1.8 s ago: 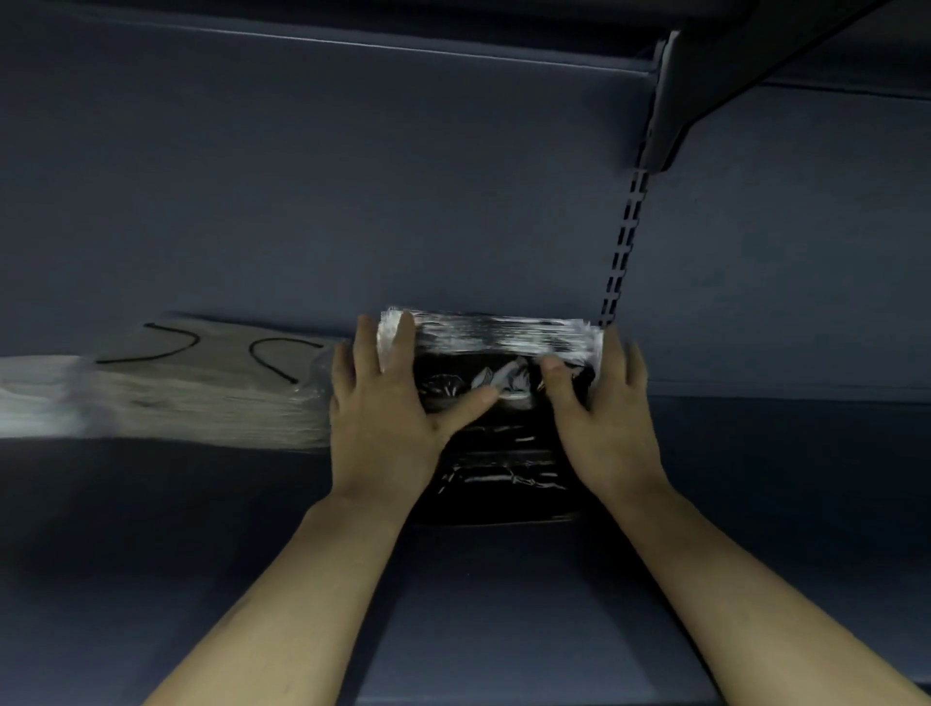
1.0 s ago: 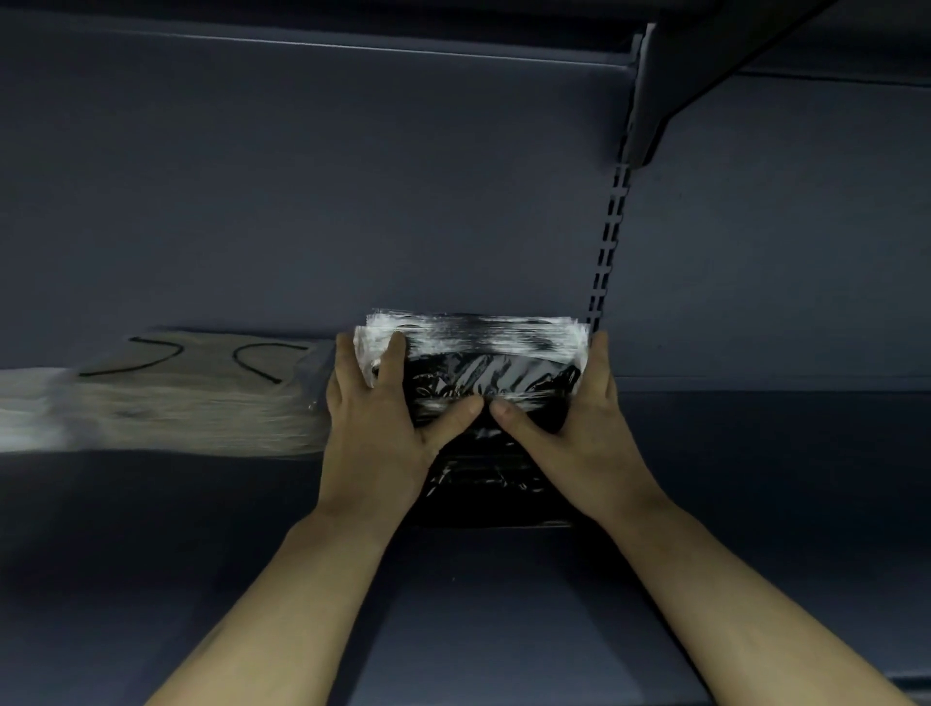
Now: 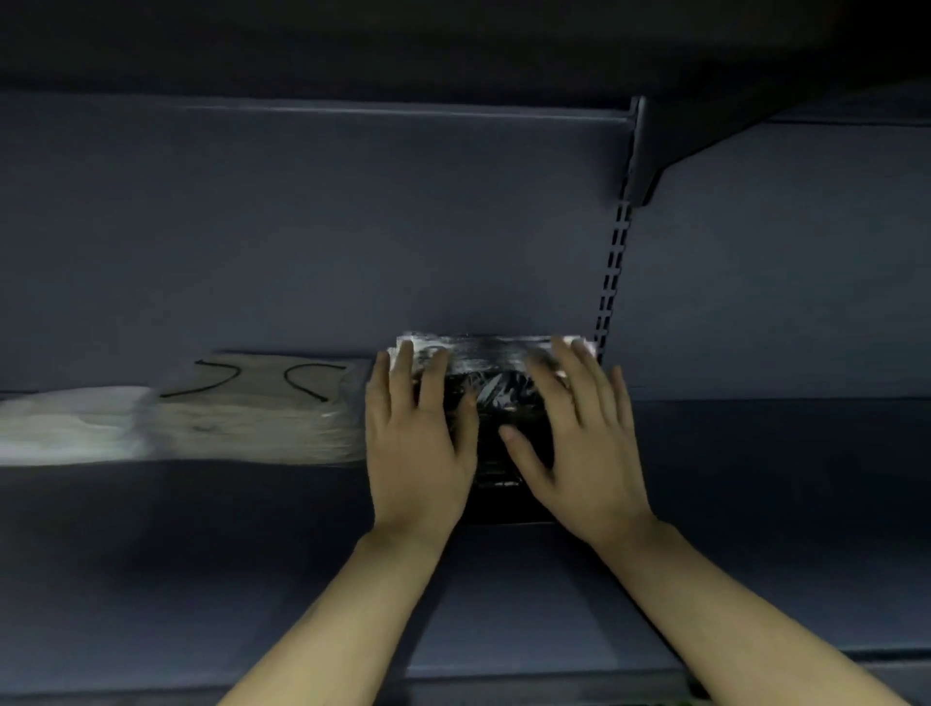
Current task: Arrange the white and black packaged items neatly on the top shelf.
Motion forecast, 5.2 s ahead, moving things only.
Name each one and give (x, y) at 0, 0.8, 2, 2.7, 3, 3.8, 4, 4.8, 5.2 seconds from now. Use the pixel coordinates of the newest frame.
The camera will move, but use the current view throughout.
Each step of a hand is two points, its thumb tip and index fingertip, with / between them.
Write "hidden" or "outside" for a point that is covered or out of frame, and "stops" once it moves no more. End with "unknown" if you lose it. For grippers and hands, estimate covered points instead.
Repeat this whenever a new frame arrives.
stack of packaged beige masks: (258, 406) (258, 406) (261, 416) (269, 435) (273, 445) (263, 452) (256, 456) (242, 456) (261, 417)
left hand: (464, 396)/(439, 353) (181, 427)/(184, 364) (258, 407)/(268, 368) (253, 473)/(260, 404) (246, 476)/(257, 412) (227, 491)/(263, 411) (215, 498)/(258, 416) (213, 480)/(256, 406) (241, 449)/(252, 354)
right hand: (509, 422)/(533, 358) (262, 433)/(292, 363) (255, 387)/(303, 364) (238, 442)/(298, 403) (229, 461)/(317, 411) (218, 467)/(301, 417) (213, 471)/(306, 419) (217, 481)/(279, 411) (236, 446)/(293, 350)

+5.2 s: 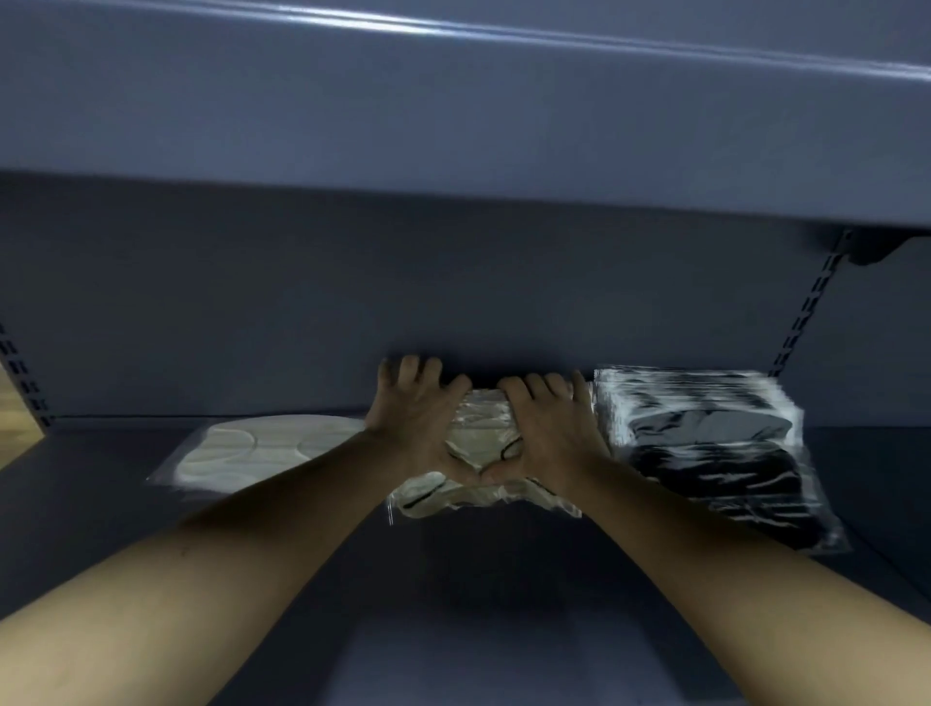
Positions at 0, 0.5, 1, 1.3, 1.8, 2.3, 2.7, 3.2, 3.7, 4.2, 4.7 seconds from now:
stack of packaged beige masks: (484, 448) (482, 424) (483, 422) (484, 423) (484, 428) (488, 429) stops
left hand: (479, 481)/(461, 385) (482, 440)/(453, 344) (489, 450)/(456, 358) (487, 467)/(423, 360) (485, 447)/(428, 355) (484, 439)/(411, 357) (493, 437)/(418, 358) (488, 439)/(438, 375) (491, 496)/(450, 392) (499, 496)/(444, 392) (474, 507)/(434, 405)
right hand: (475, 478)/(502, 382) (474, 461)/(502, 364) (475, 440)/(512, 366) (477, 454)/(525, 374) (480, 461)/(530, 370) (479, 454)/(555, 373) (484, 451)/(559, 379) (492, 449)/(546, 390) (484, 448)/(520, 387) (483, 447)/(527, 385) (470, 481)/(491, 415)

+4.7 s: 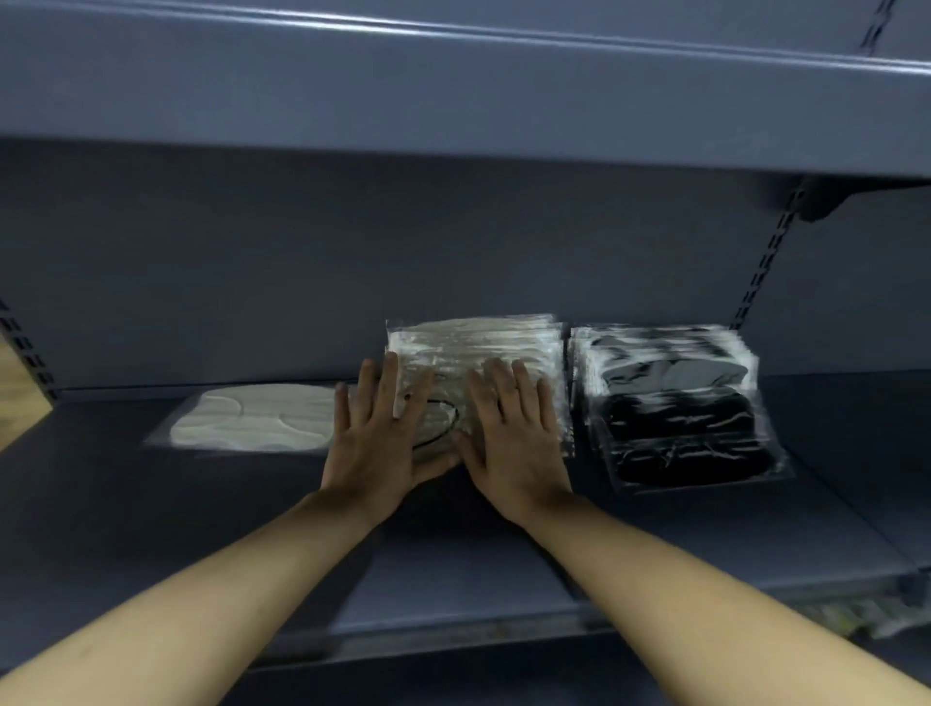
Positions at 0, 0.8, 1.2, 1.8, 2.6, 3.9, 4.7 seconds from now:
stack of packaged white masks: (259, 418) (259, 418) (259, 418) (261, 420) (273, 430) (281, 405) (280, 379)
left hand: (462, 449)/(423, 362) (339, 518)/(319, 407) (236, 459)/(243, 395) (246, 441)/(250, 384) (249, 429)/(259, 407) (247, 405)/(259, 350) (277, 399)/(221, 324)
right hand: (458, 429)/(476, 371) (356, 478)/(379, 400) (267, 444)/(290, 394) (273, 413)/(300, 372) (277, 411)/(286, 389) (300, 401)/(319, 369) (296, 386)/(316, 328)

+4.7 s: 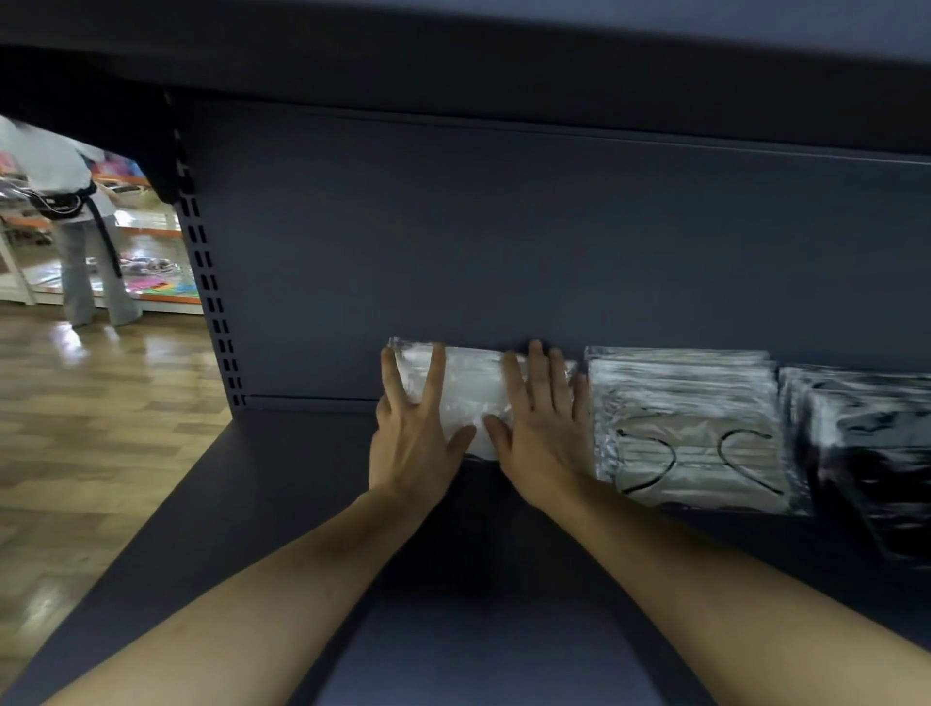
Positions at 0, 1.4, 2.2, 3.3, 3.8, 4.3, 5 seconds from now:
left hand: (475, 423)/(434, 340) (465, 415)/(428, 356) (460, 413)/(442, 352) (666, 504)/(648, 422) (709, 500)/(682, 436) (702, 500)/(671, 434) (697, 499)/(670, 431)
right hand: (491, 410)/(516, 350) (495, 420)/(533, 366) (481, 431)/(508, 367) (695, 501)/(715, 427) (742, 506)/(746, 433) (736, 513)/(733, 440) (763, 512)/(752, 440)

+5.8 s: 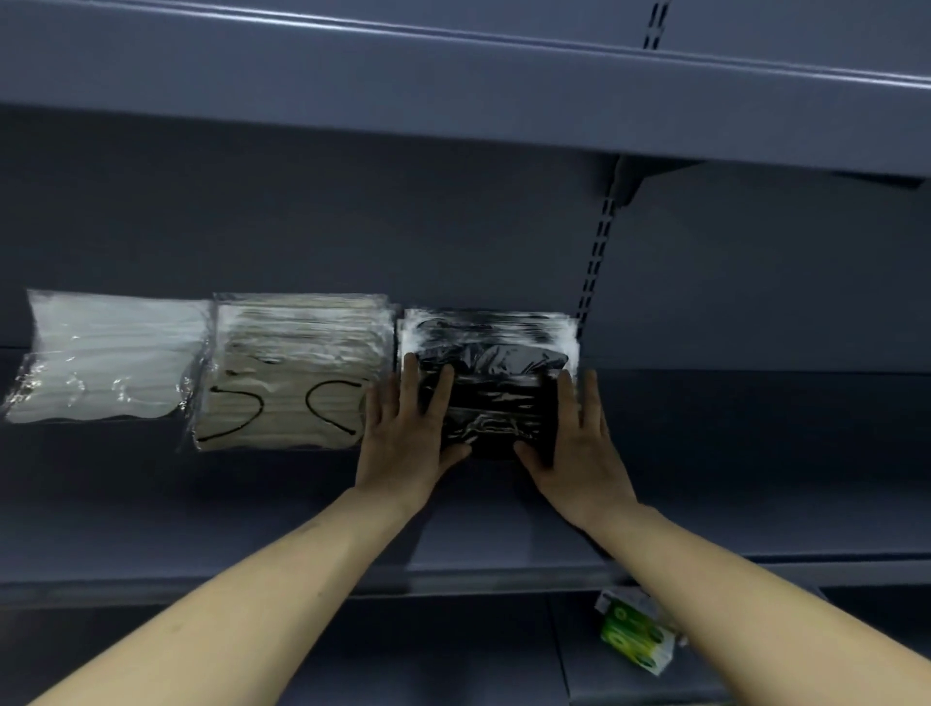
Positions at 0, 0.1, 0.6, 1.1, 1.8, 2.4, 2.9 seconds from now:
left hand: (468, 435)/(444, 358) (466, 437)/(449, 360) (451, 423)/(449, 364) (469, 422)/(471, 349) (495, 422)/(468, 335) (493, 419)/(472, 330) (473, 440)/(447, 349)
right hand: (516, 440)/(568, 364) (515, 437)/(557, 364) (533, 429)/(536, 374) (503, 436)/(537, 354) (486, 442)/(510, 329) (487, 440)/(513, 324) (489, 436)/(516, 354)

